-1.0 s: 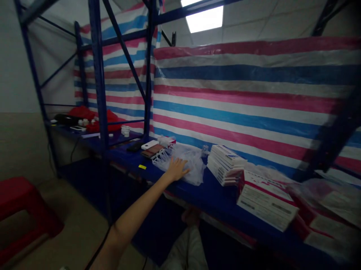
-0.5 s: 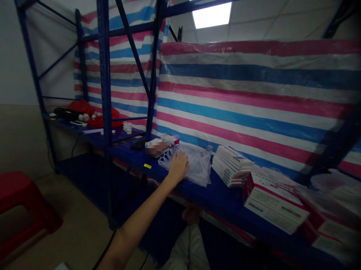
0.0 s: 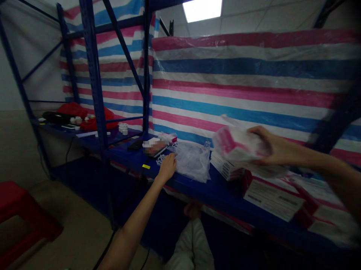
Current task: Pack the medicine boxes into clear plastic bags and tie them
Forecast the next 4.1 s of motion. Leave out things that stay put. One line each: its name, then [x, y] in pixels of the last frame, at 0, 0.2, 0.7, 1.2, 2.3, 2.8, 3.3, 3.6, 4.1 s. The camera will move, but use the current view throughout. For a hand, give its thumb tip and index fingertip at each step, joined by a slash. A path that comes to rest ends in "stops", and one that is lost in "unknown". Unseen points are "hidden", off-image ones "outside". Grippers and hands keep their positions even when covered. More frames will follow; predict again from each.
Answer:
pink and white medicine box: [240, 146] [199, 159] [195, 166] [197, 167] stops
clear plastic bag with yellow logo: [244, 149] [197, 160] [195, 164] [197, 164] [196, 162] [192, 164] [193, 167] [194, 168] [195, 173]
left hand: [175, 160]/[178, 156] [173, 162]/[177, 157] [182, 154]/[183, 152] [186, 153]/[187, 153] [187, 151]/[191, 152] [179, 165]/[182, 167] [178, 164]/[178, 164] [185, 173]/[191, 170] [183, 166]/[185, 160]
right hand: [236, 151]/[232, 136] [205, 169]/[201, 149] [204, 160]/[201, 155] [210, 158]/[209, 158] [201, 158]/[200, 154] [202, 168]/[203, 170] [213, 169]/[209, 173] [218, 172]/[215, 167] [209, 164]/[205, 160]

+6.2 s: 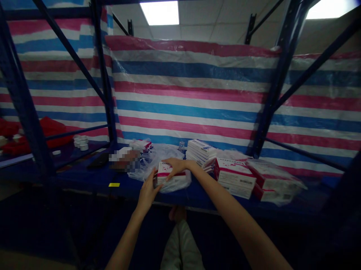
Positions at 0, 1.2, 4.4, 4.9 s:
pink and white medicine box: [171, 173] [243, 158] [239, 162] [239, 162]
clear plastic bag with yellow logo: [171, 178] [170, 171] hidden [147, 138]
left hand: [161, 184]/[158, 168] [203, 183]/[192, 171] unknown
right hand: [169, 181]/[162, 165] [243, 162]/[231, 148] unknown

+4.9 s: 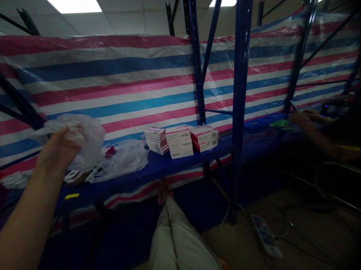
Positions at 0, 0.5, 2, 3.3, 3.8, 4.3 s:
clear plastic bag with yellow logo: [78, 140] [86, 148] [140, 191] [120, 168] [124, 161] [116, 158]
left hand: [70, 126]/[77, 120] [67, 130]/[86, 125] [142, 170]/[150, 171] [74, 148]/[79, 154] [126, 176]/[125, 172] [121, 173]/[125, 168]

